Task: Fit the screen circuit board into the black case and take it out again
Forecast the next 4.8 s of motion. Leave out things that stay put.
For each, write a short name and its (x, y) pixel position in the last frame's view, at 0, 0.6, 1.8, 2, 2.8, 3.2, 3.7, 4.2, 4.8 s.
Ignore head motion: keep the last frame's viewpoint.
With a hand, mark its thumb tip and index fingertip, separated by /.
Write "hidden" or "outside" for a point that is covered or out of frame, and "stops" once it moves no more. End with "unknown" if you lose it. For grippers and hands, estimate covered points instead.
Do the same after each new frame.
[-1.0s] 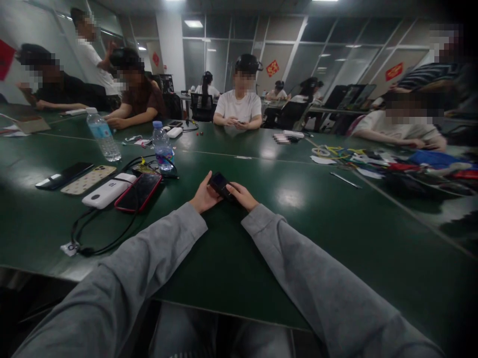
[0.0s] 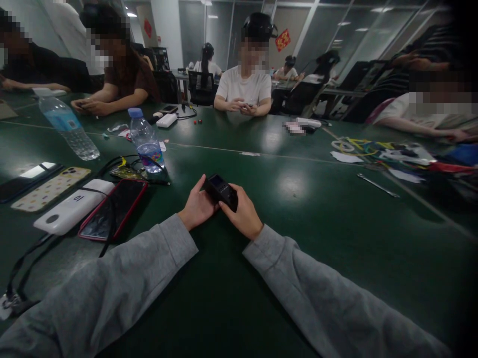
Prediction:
black plastic case: (223, 192) (246, 181) (238, 185) (232, 188) (222, 194) (222, 198) (225, 193) (230, 188) (232, 190)
left hand: (206, 176)/(220, 184) (204, 175)/(223, 182) (208, 176)/(227, 185) (207, 175)/(227, 186) (220, 184)/(223, 186) (219, 183)/(227, 185) (229, 192)/(227, 185) stops
right hand: (220, 203)/(225, 185) (245, 188)/(252, 176) (235, 195)/(248, 178) (231, 198)/(241, 180) (221, 205)/(226, 188) (228, 198)/(232, 188) (232, 193)/(237, 186) (235, 191)/(240, 185) (236, 191)/(240, 184)

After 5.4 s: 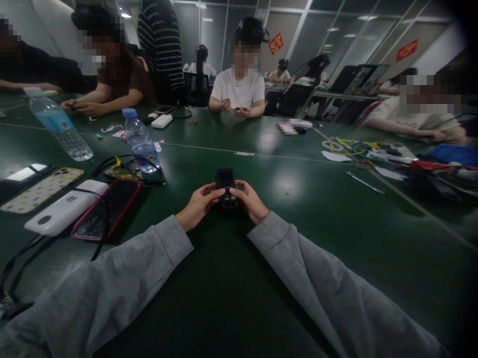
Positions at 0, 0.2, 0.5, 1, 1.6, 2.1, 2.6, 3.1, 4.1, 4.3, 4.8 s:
black plastic case: (226, 188) (226, 189) (225, 189) (224, 190) (227, 190) (224, 193) (221, 192) (222, 191) (244, 182) stops
left hand: (223, 191)/(220, 183) (223, 192)/(219, 184) (223, 193)/(216, 182) (224, 194)/(216, 183) (217, 184)/(219, 183) (210, 178)/(222, 185) (199, 176)/(220, 186) (201, 176)/(215, 186) (205, 177)/(222, 184) (206, 177)/(221, 184) (205, 182)/(220, 183)
right hand: (230, 189)/(234, 183) (230, 190)/(233, 183) (230, 190)/(231, 182) (229, 190)/(228, 183) (231, 187)/(228, 184) (230, 188)/(226, 184) (227, 188)/(224, 186) (218, 202)/(223, 185) (241, 188)/(248, 177) stops

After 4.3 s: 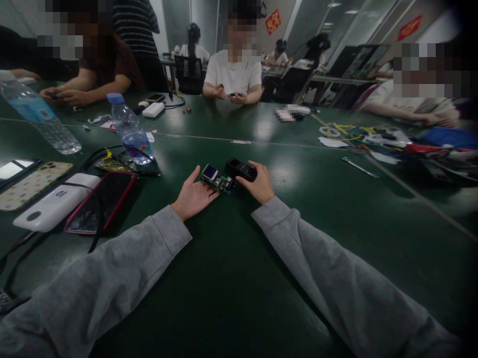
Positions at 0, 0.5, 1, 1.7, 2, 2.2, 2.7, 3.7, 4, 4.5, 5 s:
black plastic case: (241, 170) (240, 171) (238, 171) (237, 165) (222, 177) (222, 177) (221, 181) (222, 184) (225, 181) stops
left hand: (202, 166)/(218, 173) (201, 171)/(216, 172) (204, 172)/(216, 171) (202, 169)/(215, 170) (199, 167)/(213, 171) (200, 166)/(215, 172) (211, 174)/(214, 173) (217, 180)/(218, 171) (225, 189)/(216, 169) stops
right hand: (238, 178)/(248, 163) (240, 175)/(245, 162) (240, 179)/(242, 164) (238, 178)/(244, 161) (225, 189)/(226, 171) (225, 188)/(227, 171) (223, 186)/(227, 173) (227, 184)/(229, 175) (230, 180)/(234, 172) (229, 180)/(234, 174) (231, 180)/(239, 176)

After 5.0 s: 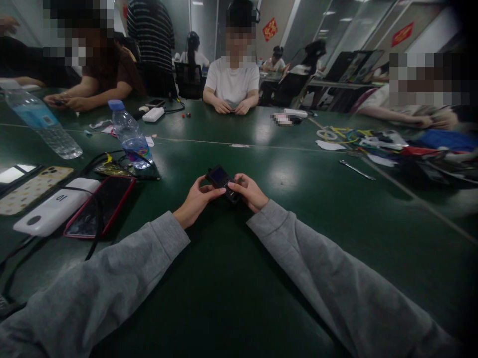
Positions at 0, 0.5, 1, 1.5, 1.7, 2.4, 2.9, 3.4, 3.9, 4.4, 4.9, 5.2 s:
black plastic case: (223, 184) (224, 184) (220, 187) (221, 185) (221, 185) (245, 165) (246, 172) (246, 173) (241, 176) (219, 182) (220, 186) (220, 187)
left hand: (224, 191)/(212, 176) (217, 182)/(213, 176) (209, 175)/(217, 176) (211, 180)/(214, 176) (210, 179)/(213, 178) (200, 170)/(212, 174) (205, 174)/(211, 175) (206, 175)/(212, 176) (201, 173)/(212, 175) (200, 171)/(211, 176) (212, 181)/(215, 177) (214, 186)/(214, 171)
right hand: (229, 184)/(237, 180) (228, 184)/(237, 181) (225, 186)/(232, 183) (224, 185)/(229, 179) (217, 196)/(225, 174) (241, 179)/(254, 156) (245, 177)/(254, 165) (244, 179)/(250, 166) (243, 183)/(247, 167) (224, 196)/(224, 177) (223, 194)/(224, 178) (225, 190)/(226, 181)

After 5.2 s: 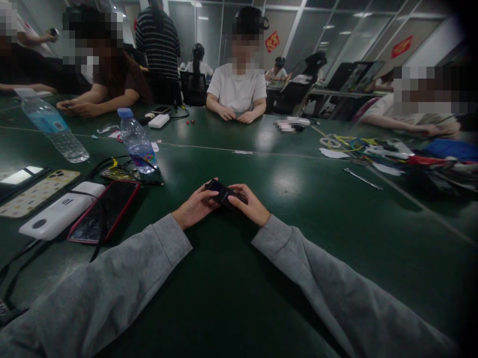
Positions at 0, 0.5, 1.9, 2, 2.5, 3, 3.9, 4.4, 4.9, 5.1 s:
black plastic case: (223, 194) (224, 196) (228, 192) (228, 192) (228, 194) (229, 193) (230, 191) (228, 191) (230, 190) (236, 187)
left hand: (218, 193)/(218, 178) (220, 196)/(219, 177) (229, 201)/(217, 180) (229, 202)/(218, 180) (231, 203)/(221, 185) (219, 188)/(225, 187) (215, 183)/(223, 188) (213, 182)/(222, 188) (210, 178)/(223, 188) (210, 178)/(223, 188)
right hand: (229, 197)/(230, 188) (230, 199)/(231, 188) (235, 194)/(243, 190) (235, 194)/(243, 190) (235, 196)/(242, 192) (234, 195)/(242, 191) (226, 203)/(235, 182) (229, 202)/(230, 183) (232, 203)/(234, 184) (237, 201)/(242, 183)

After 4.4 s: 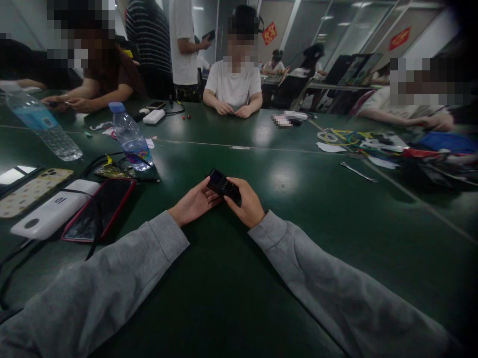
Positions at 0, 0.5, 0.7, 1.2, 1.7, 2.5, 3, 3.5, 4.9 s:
black plastic case: (225, 187) (226, 186) (233, 183) (248, 173) (243, 177) (243, 178) (242, 178) (242, 178) (226, 182)
right hand: (226, 198)/(226, 179) (229, 198)/(231, 180) (233, 196)/(238, 178) (249, 178)/(257, 169) (243, 183)/(249, 174) (243, 186)/(249, 175) (243, 186)/(249, 174) (243, 186)/(249, 174) (229, 195)/(233, 178)

